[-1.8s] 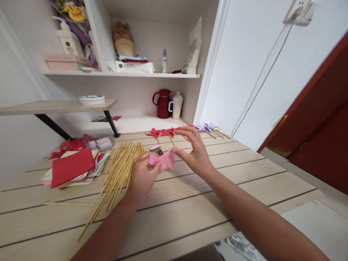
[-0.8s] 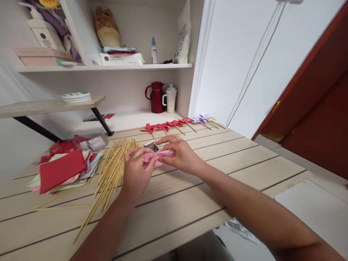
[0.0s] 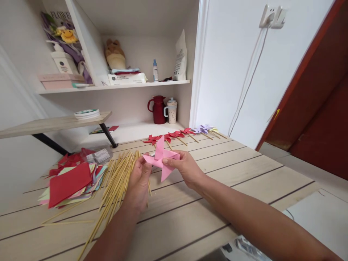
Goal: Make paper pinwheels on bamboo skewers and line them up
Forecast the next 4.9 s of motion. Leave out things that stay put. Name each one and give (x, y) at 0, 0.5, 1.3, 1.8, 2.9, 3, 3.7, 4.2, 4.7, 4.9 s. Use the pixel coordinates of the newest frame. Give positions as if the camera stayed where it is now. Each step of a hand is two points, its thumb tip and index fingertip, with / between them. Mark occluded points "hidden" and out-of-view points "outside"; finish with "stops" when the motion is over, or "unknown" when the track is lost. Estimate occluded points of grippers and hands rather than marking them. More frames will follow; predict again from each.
pink paper pinwheel: (162, 159) (158, 162) (156, 164) (147, 162) (146, 164) (145, 164) (149, 165) (150, 164) (154, 166) (158, 175)
left hand: (149, 161)/(152, 155) (161, 165)/(159, 159) (159, 166)/(157, 163) (149, 161)/(146, 161) (148, 163)/(146, 163) (149, 163)/(146, 163) (153, 164)/(154, 165) (155, 164)/(154, 165) (154, 166)/(154, 165) (159, 174)/(156, 172)
right hand: (162, 161)/(160, 159) (160, 164)/(159, 164) (157, 167)/(159, 167) (169, 150)/(169, 152) (162, 159)/(157, 165) (162, 160)/(156, 164) (158, 171)/(156, 168) (157, 171)/(159, 173) (170, 153)/(170, 153) (168, 166)/(166, 164)

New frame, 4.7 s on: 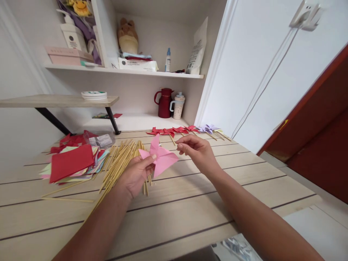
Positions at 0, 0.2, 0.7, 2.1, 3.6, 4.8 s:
pink paper pinwheel: (159, 157) (162, 165) (158, 167) (158, 162) (158, 163) (161, 161)
left hand: (159, 156)/(158, 155) (163, 164)/(160, 162) (159, 167)/(157, 165) (164, 165)/(166, 164) (164, 162)/(163, 160) (166, 160)/(164, 161)
right hand: (178, 145)/(177, 145) (176, 158)/(173, 155) (169, 169)/(163, 170) (163, 175)/(159, 172) (164, 165)/(165, 167) (166, 160)/(168, 162)

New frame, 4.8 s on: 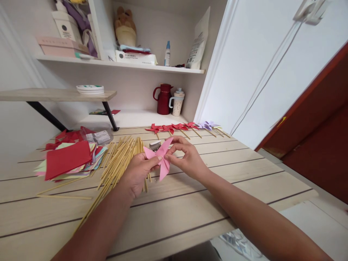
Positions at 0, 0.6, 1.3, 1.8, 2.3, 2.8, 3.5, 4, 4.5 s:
pink paper pinwheel: (160, 157) (159, 156) (160, 157) (160, 156) (161, 154) (160, 154) (156, 152) (155, 150) (159, 153)
left hand: (166, 156)/(164, 157) (164, 155)/(162, 156) (165, 155)/(164, 155) (165, 155)/(164, 157) (166, 154)/(165, 151) (165, 152)/(162, 151) (161, 151)/(158, 149) (160, 151)/(157, 151) (163, 153)/(160, 152)
right hand: (165, 156)/(168, 158) (165, 155)/(167, 157) (165, 154)/(168, 156) (165, 154)/(169, 156) (166, 153)/(170, 155) (167, 149)/(170, 150) (165, 155)/(163, 140) (163, 158)/(162, 140) (163, 159)/(162, 155)

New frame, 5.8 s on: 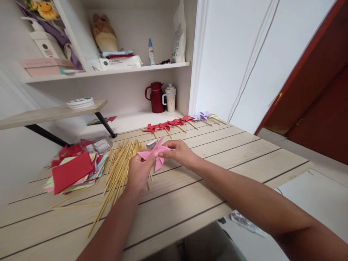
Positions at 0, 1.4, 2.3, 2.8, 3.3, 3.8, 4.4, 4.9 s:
pink paper pinwheel: (156, 153) (157, 152) (157, 153) (144, 148) (119, 144) (129, 147) stops
left hand: (159, 153)/(156, 153) (160, 153)/(157, 150) (158, 153)/(156, 153) (145, 150)/(141, 148) (123, 148)/(119, 149) (131, 150)/(127, 150) stops
right hand: (158, 155)/(162, 156) (159, 154)/(161, 154) (159, 155)/(161, 156) (163, 144)/(161, 144) (162, 153)/(161, 153) (161, 147)/(159, 148) (155, 149)/(153, 150) (155, 150)/(153, 153)

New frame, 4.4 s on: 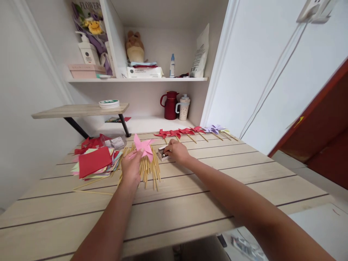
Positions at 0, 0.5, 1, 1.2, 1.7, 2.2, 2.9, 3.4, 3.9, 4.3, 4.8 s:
pink paper pinwheel: (143, 147) (144, 147) (145, 147) (146, 147) (147, 147) (154, 149) (155, 149) stops
left hand: (144, 150)/(140, 150) (145, 150)/(141, 150) (147, 150)/(143, 150) (147, 150)/(143, 150) (149, 151)/(144, 150) (155, 151)/(151, 151) (157, 152)/(152, 151) stops
right hand: (165, 153)/(163, 153) (166, 154)/(163, 156) (167, 152)/(166, 154) (170, 159)/(169, 161) (181, 161)/(182, 165) (178, 164)/(179, 166) (181, 179)/(176, 174) (178, 175)/(176, 176) (177, 173)/(175, 174) (175, 175)/(172, 172) (179, 177)/(179, 178)

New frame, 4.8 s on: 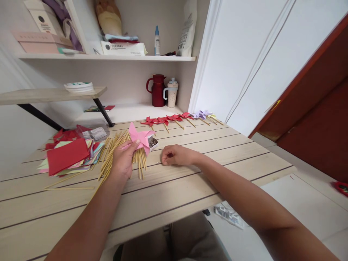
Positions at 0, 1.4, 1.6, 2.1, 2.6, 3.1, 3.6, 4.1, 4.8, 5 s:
pink paper pinwheel: (140, 137) (144, 141) (145, 141) (146, 141) (146, 141) (143, 141) (142, 138) (147, 140) (133, 139) (122, 136)
small metal thumbtack: (164, 164) (179, 171) (179, 171) (179, 171) (179, 171) (155, 143) hidden hidden hidden hidden
left hand: (142, 141)/(137, 140) (145, 143)/(142, 142) (146, 144)/(142, 143) (145, 144)/(142, 144) (146, 144)/(142, 143) (145, 143)/(142, 142) (143, 141)/(141, 140) (148, 142)/(146, 142) (134, 141)/(131, 142) (125, 139)/(122, 140)
right hand: (165, 164)/(164, 166) (174, 166)/(171, 167) (183, 172)/(179, 171) (180, 172)/(179, 171) (180, 173)/(181, 173) (156, 145)/(158, 147) (150, 141)/(151, 143) (150, 145)/(152, 147) (149, 173)/(144, 167) (155, 156)/(150, 157)

